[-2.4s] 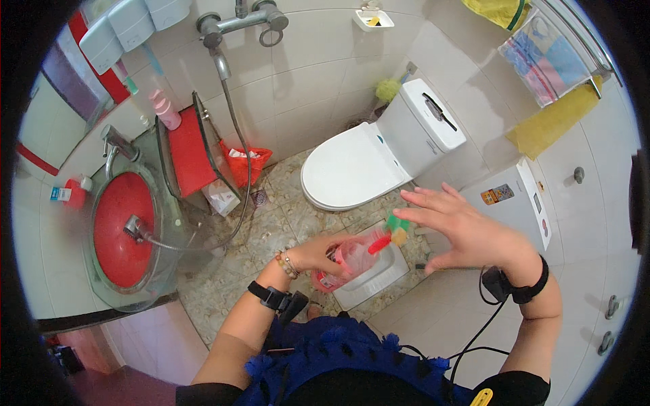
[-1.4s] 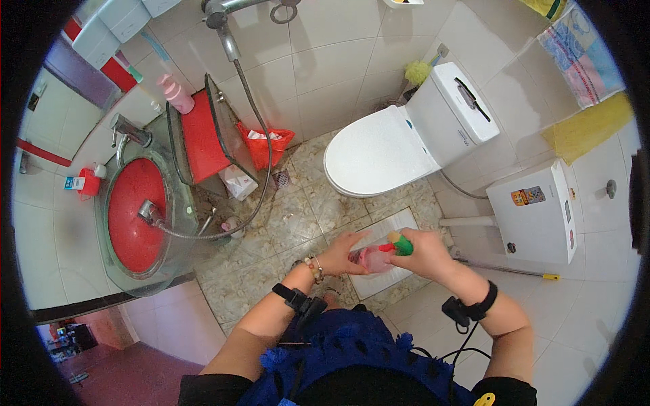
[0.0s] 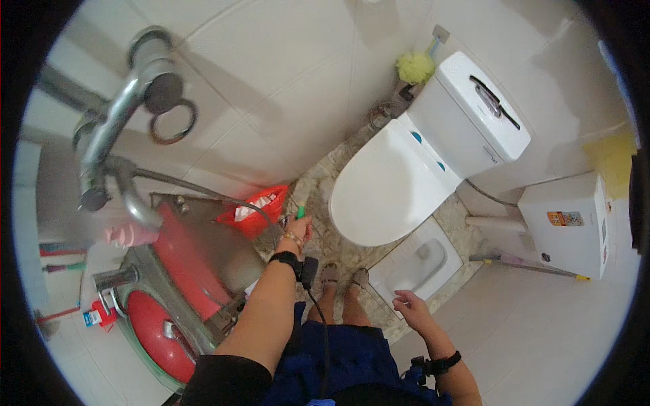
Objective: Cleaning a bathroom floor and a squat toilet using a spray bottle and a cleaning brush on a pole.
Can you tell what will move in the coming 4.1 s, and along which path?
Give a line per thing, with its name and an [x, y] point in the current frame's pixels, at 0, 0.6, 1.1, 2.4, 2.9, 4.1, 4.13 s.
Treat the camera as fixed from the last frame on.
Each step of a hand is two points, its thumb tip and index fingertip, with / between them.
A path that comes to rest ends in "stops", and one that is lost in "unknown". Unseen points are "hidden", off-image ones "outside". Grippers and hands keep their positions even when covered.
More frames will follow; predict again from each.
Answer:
pink spray bottle with green nozzle: [301, 220] [301, 190] [293, 188] [343, 209] hidden hidden hidden
green and yellow scrub brush on metal pole: [528, 266] [528, 266] [528, 266] [528, 266] [531, 265] [479, 295] [474, 294]
left hand: [307, 216]/[305, 219] [295, 193]/[295, 196] [285, 204]/[286, 206] [368, 294]/[364, 288] [380, 300]/[376, 293] [397, 314]/[395, 306] [395, 315]/[394, 307]
right hand: [394, 303]/[395, 295] [385, 318]/[388, 316] [383, 318]/[384, 316] [528, 295]/[538, 286] [558, 276]/[561, 269] [502, 333]/[505, 328] [496, 333]/[499, 327]

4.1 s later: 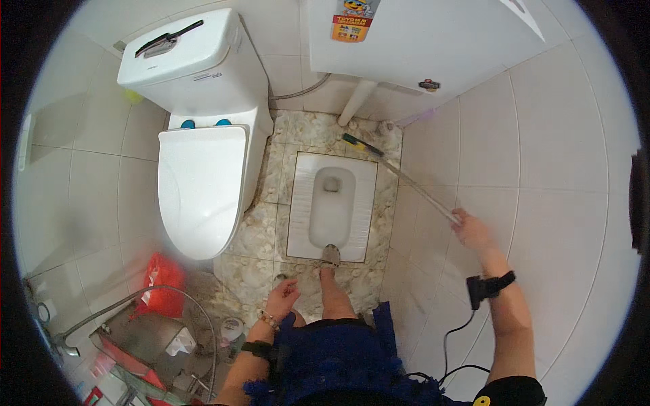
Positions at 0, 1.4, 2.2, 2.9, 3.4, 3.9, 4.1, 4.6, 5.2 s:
green and yellow scrub brush on metal pole: [412, 184] [295, 227] [294, 286] [297, 271] [302, 283] [313, 277] [316, 314] [318, 300] [327, 275]
left hand: [297, 292]/[294, 283] [312, 270]/[301, 262] [320, 311]/[309, 308] [319, 317]/[305, 300] [325, 322]/[312, 306] [326, 314]/[313, 297] [327, 347]/[314, 328] [333, 321]/[325, 304] [335, 307]/[324, 284]
right hand: [452, 225]/[455, 213] [314, 320]/[314, 317] [323, 372]/[321, 376] [328, 354]/[326, 360] [336, 368]/[334, 375] [336, 361]/[333, 367] [339, 389]/[336, 398] [336, 376]/[331, 382] [334, 356]/[326, 363]

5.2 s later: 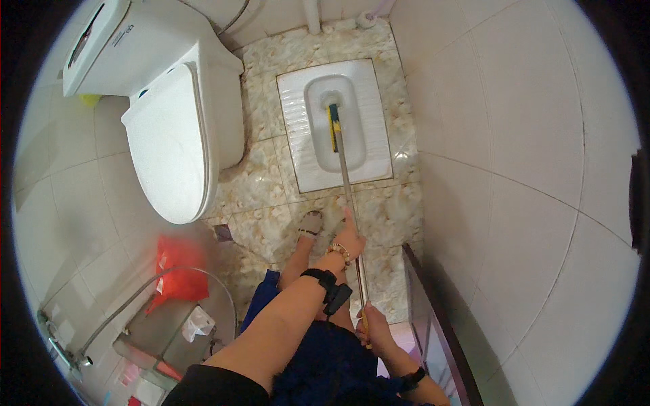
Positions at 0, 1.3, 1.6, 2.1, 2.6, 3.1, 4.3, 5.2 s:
green and yellow scrub brush on metal pole: [349, 203] [371, 246] [353, 207] [370, 212] [404, 244] [388, 264] [384, 267] [391, 271]
left hand: [360, 239]/[339, 210] [378, 280]/[365, 257] [364, 265]/[350, 251] [369, 247]/[360, 229] [408, 281]/[394, 266] [390, 296]/[377, 283] [392, 301]/[377, 289] [398, 308]/[386, 298]
right hand: [369, 307]/[360, 319] [379, 329]/[381, 314] [365, 297]/[370, 280] [375, 312]/[380, 295] [391, 344]/[397, 330] [392, 359]/[397, 344] [399, 362]/[405, 346] [402, 370]/[405, 356]

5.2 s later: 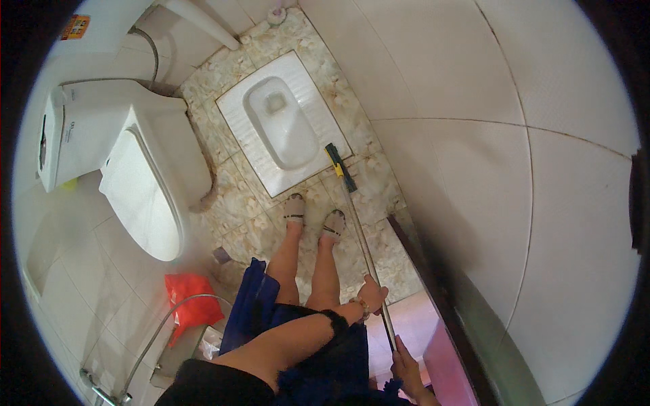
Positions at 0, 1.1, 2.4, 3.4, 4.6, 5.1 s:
green and yellow scrub brush on metal pole: [366, 252] [364, 224] [324, 136] [287, 154] [308, 144] [321, 138]
left hand: [385, 287]/[371, 279] [382, 250]/[366, 244] [329, 162]/[313, 153] [319, 200]/[296, 186] [332, 190]/[310, 174] [347, 191]/[329, 169]
right hand: [396, 351]/[400, 336] [395, 322]/[401, 304] [342, 227]/[344, 207] [329, 246]/[335, 225] [339, 238]/[344, 219] [345, 239]/[349, 220]

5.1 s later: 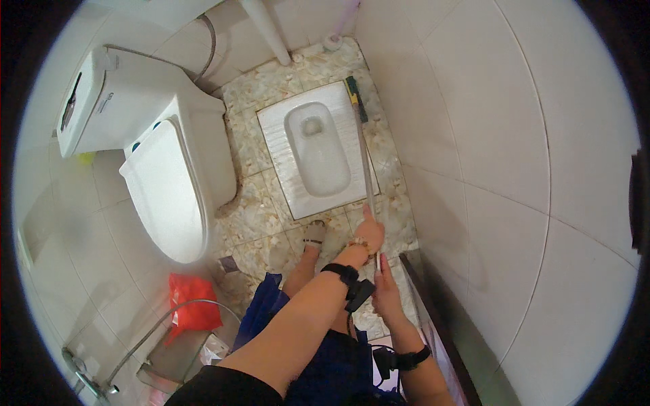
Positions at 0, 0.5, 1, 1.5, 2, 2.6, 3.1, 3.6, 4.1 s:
green and yellow scrub brush on metal pole: [368, 178] [337, 184] [331, 188] [300, 201] [316, 263] [344, 286] [342, 288] [341, 291] [325, 292]
left hand: [380, 230]/[367, 206] [350, 230]/[328, 213] [350, 234]/[330, 216] [325, 231]/[305, 219] [346, 292]/[330, 280] [367, 316]/[352, 304] [367, 314]/[349, 300] [365, 324]/[348, 310] [366, 328]/[350, 318]
right hand: [377, 275]/[382, 258] [359, 278]/[362, 260] [355, 283]/[357, 267] [337, 275]/[339, 258] [360, 332]/[361, 315] [375, 358]/[379, 343] [370, 355]/[372, 340] [362, 349]/[365, 334] [366, 356]/[367, 342]

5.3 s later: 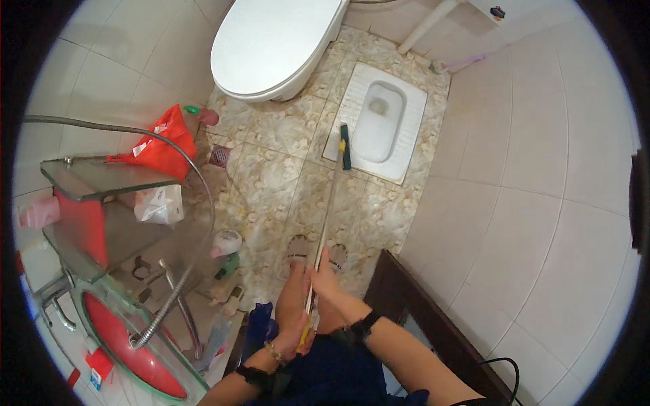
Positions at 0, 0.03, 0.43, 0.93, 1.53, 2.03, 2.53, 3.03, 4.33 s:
green and yellow scrub brush on metal pole: [326, 225] [328, 228] [334, 206] [340, 175] [340, 198] [328, 201] [354, 208] [337, 215] [333, 195]
left hand: [307, 313]/[316, 317] [308, 319]/[317, 324] [323, 299]/[328, 305] [335, 258]/[336, 264] [334, 291]/[336, 298] [337, 294]/[337, 302] [345, 293]/[345, 307] [333, 314]/[334, 322] [332, 285]/[326, 284]
right hand: [311, 267]/[327, 246] [313, 270]/[329, 249] [319, 250]/[334, 235] [329, 214]/[346, 195] [328, 245]/[346, 227] [327, 251]/[343, 230] [340, 246]/[360, 228] [325, 264]/[342, 247] [319, 246]/[334, 227]

